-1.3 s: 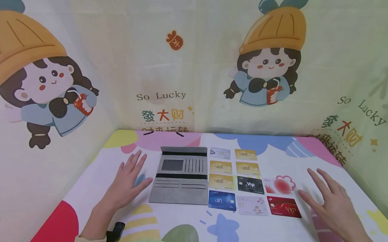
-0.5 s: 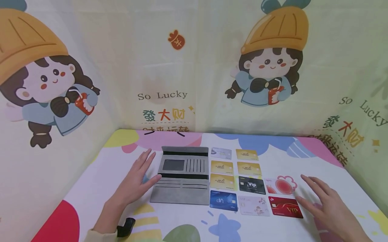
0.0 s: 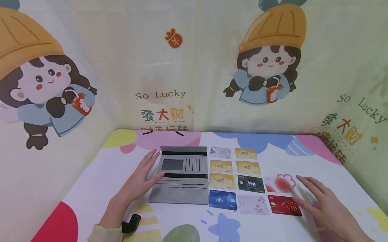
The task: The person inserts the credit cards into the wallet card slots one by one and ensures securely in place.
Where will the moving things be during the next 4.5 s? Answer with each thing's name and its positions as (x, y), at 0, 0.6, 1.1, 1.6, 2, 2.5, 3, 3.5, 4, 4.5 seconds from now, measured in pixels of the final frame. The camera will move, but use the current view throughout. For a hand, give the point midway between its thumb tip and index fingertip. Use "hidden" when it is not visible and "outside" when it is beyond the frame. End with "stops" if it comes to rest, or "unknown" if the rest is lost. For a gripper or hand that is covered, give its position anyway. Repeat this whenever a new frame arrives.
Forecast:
right hand: (298, 189) (291, 196) (289, 202) (287, 203) (286, 203) (285, 206) (285, 208) (284, 209) (285, 209) (281, 206)

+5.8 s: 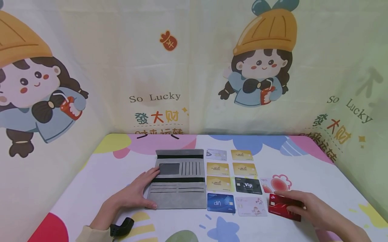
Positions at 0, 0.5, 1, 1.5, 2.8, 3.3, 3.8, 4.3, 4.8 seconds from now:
red VIP card: (286, 207) (285, 208) (276, 199) (264, 190) (243, 179) (235, 177) (227, 176) (220, 175) (215, 175)
right hand: (282, 206) (282, 204) (274, 195) (261, 187) (240, 176) (234, 174) (225, 173) (218, 172) (213, 172)

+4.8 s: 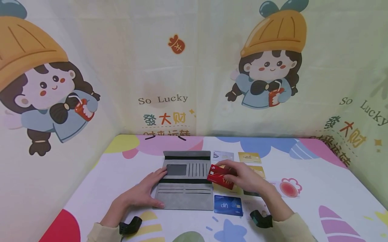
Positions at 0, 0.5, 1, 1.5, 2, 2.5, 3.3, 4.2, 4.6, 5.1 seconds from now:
red VIP card: (221, 177) (214, 176) (207, 176) (201, 175) (193, 171) (187, 172) (180, 173) (172, 180) (170, 181) (169, 183)
right hand: (219, 174) (211, 174) (204, 174) (198, 172) (190, 168) (184, 168) (178, 170) (170, 177) (168, 179) (168, 182)

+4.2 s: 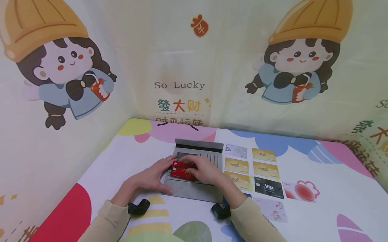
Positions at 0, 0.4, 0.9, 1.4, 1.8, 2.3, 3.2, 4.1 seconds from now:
red VIP card: (183, 171) (181, 172) (180, 174) (179, 176) stops
right hand: (181, 168) (179, 169) (179, 172) (179, 176) (178, 179) (178, 179) (175, 180) (197, 162)

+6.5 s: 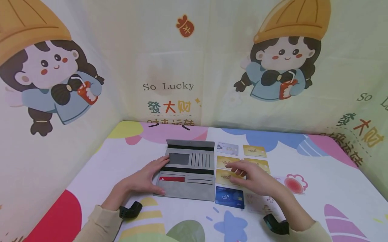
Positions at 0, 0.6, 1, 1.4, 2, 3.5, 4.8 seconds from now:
pale pink patterned card: (261, 202) (261, 202) (261, 202) (261, 202) (263, 205) (261, 200) (227, 174)
right hand: (228, 175) (238, 186) (245, 193) (253, 205) (257, 210) (255, 196) (224, 170)

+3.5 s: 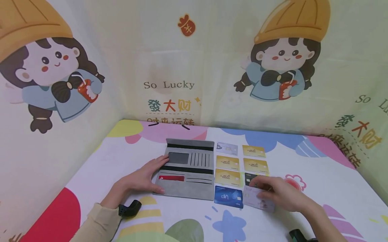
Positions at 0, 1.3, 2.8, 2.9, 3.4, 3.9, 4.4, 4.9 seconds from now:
pale pink patterned card: (259, 199) (226, 172) (207, 167) (206, 166) (200, 165) (191, 165) (183, 165) (176, 164)
right hand: (253, 194) (223, 168) (204, 162) (202, 161) (196, 160) (188, 160) (179, 160) (173, 159)

